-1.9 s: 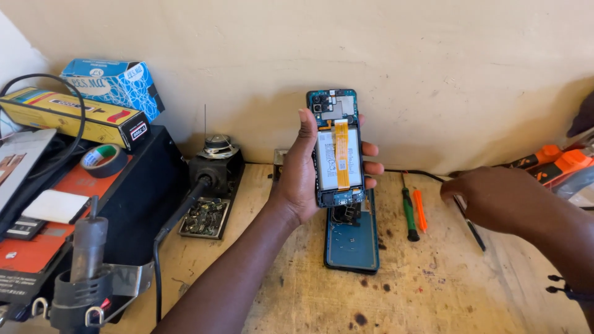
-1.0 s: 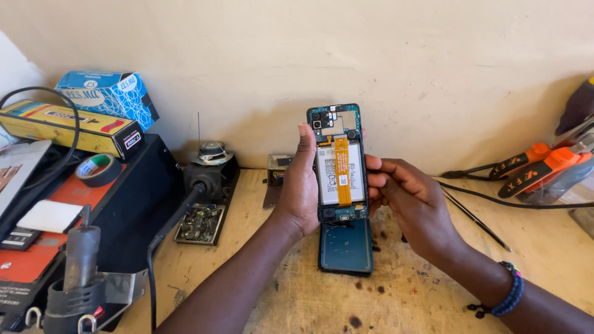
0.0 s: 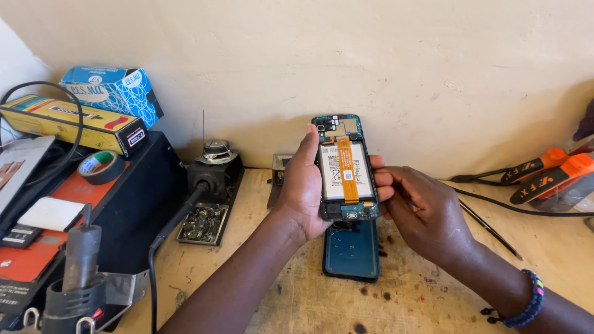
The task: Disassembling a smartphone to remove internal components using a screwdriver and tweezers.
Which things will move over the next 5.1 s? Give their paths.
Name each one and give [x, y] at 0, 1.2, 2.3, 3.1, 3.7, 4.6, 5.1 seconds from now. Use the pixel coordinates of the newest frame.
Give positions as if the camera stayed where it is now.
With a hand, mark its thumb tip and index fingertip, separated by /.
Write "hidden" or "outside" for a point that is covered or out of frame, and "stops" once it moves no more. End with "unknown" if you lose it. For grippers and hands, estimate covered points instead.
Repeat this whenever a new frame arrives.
opened smartphone: [344, 168] [346, 169] [326, 151] [318, 149] [319, 152] [321, 156] [334, 161]
black metal tweezers: [488, 227] hidden [411, 171] [376, 195] [373, 196] [379, 196] [401, 203]
left hand: [310, 126]/[382, 160] [328, 138]/[353, 152] [301, 118]/[351, 126] [295, 118]/[344, 130] [294, 122]/[341, 131] [289, 129]/[339, 131] [310, 128]/[357, 137]
right hand: [384, 188]/[375, 184] [424, 171]/[423, 179] [422, 184]/[411, 176] [373, 196]/[370, 193] [371, 198]/[366, 193] [373, 196]/[371, 192] [373, 192]/[370, 190]

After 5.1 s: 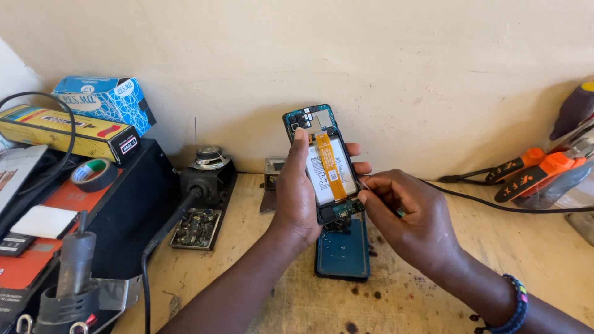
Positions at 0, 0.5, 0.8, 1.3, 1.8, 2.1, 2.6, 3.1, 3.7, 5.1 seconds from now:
opened smartphone: [324, 164] [332, 166] [333, 164] [333, 162] [337, 161] [337, 162] [334, 161] [333, 171] [332, 173] [317, 170]
black metal tweezers: [388, 203] [395, 203] [397, 203] [398, 202] [404, 200] [406, 198] [434, 207] [465, 217] stops
green toothbrush: hidden hidden hidden hidden hidden hidden hidden hidden outside [403, 201]
left hand: [300, 133]/[346, 141] [309, 134]/[356, 145] [308, 133]/[359, 144] [308, 130]/[364, 143] [367, 192]/[372, 147] [366, 192]/[372, 147] [358, 192]/[367, 149] [356, 193]/[363, 161] [348, 183]/[360, 163] [309, 141]/[344, 158]
right hand: [362, 194]/[360, 192] [362, 197]/[376, 192] [365, 195]/[381, 190] [366, 194]/[383, 190] [374, 184]/[389, 183] [377, 180]/[387, 182] [422, 188]/[436, 195] [489, 113]/[501, 137] outside [353, 205]/[358, 202]

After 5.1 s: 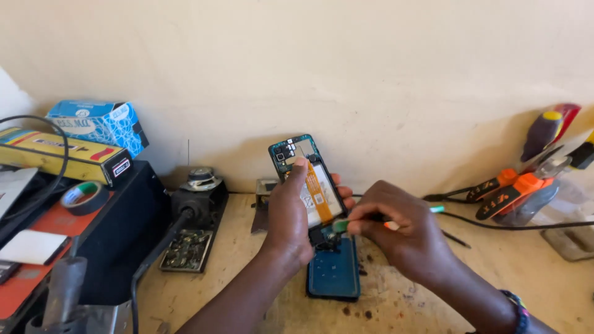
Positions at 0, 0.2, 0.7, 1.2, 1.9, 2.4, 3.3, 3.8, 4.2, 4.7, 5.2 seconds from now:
opened smartphone: [308, 188] [309, 187] [323, 185] [324, 185] [314, 175] [315, 179] [314, 178] [316, 179] [311, 179] stops
green toothbrush: [390, 218] [425, 199] [423, 209] [423, 210] [406, 192] [388, 220] [421, 244] [416, 251] hidden hidden hidden
left hand: [300, 161]/[334, 177] [300, 159]/[327, 169] [318, 155]/[345, 165] [320, 156]/[346, 163] [309, 150]/[335, 155] [311, 152]/[334, 160] [310, 150]/[331, 159] [313, 153]/[335, 161] [309, 154]/[337, 165] [308, 155]/[335, 169] [308, 156]/[340, 170]
right hand: [343, 222]/[348, 219] [373, 199]/[377, 198] [370, 199]/[368, 199] [372, 200]/[366, 200] [403, 183]/[390, 165] [380, 209]/[370, 196] [398, 204]/[389, 190] [386, 190]/[381, 186] [352, 214]/[351, 208] [352, 229]/[339, 214] [356, 229]/[345, 220]

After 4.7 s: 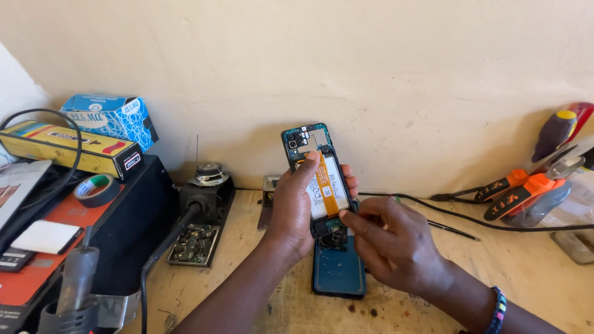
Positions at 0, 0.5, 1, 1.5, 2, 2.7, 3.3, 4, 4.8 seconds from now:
right hand: [359, 228]/[346, 213] [364, 227]/[352, 219] [367, 218]/[351, 211] [367, 218]/[359, 215] [361, 226]/[345, 217] [367, 218]/[354, 208] [370, 224]/[342, 210] [372, 214]/[373, 213] [381, 191]/[379, 198]

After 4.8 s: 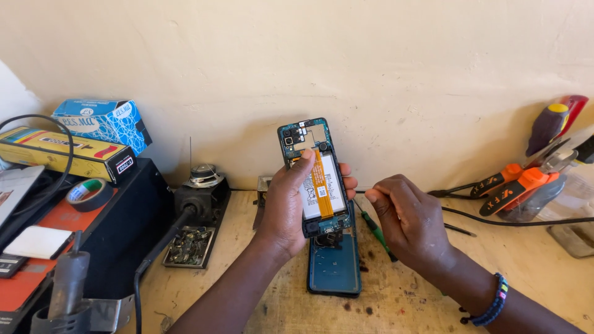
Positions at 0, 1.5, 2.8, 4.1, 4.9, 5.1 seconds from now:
opened smartphone: [314, 177] [326, 180] [319, 180] [335, 186] [340, 189] [340, 189]
left hand: [311, 153]/[332, 159] [284, 147]/[351, 160] [284, 145]/[342, 158] [302, 152]/[341, 151] [305, 155]/[348, 157] [307, 156]/[351, 159]
right hand: [372, 188]/[371, 195] [375, 195]/[372, 184] [351, 250]/[347, 248] [369, 198]/[352, 191] [372, 201]/[357, 195] [372, 202]/[357, 193]

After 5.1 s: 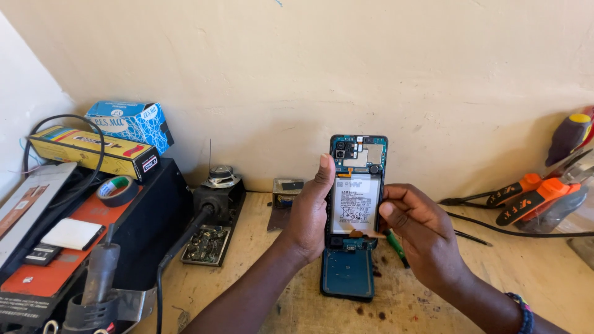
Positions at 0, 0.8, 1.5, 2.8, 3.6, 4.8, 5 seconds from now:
opened smartphone: [355, 193] [355, 193] [357, 191] [357, 198] [336, 213] stops
left hand: [324, 159]/[366, 163] [328, 157]/[353, 157] [358, 190]/[363, 169] [348, 182]/[357, 146] [279, 139]/[356, 159] [271, 141]/[347, 155] [271, 141]/[348, 155]
right hand: [387, 207]/[371, 197] [387, 203]/[371, 194] [389, 202]/[374, 193] [356, 234]/[358, 188] [374, 215]/[372, 210] [371, 223]/[361, 207] [372, 223]/[361, 207]

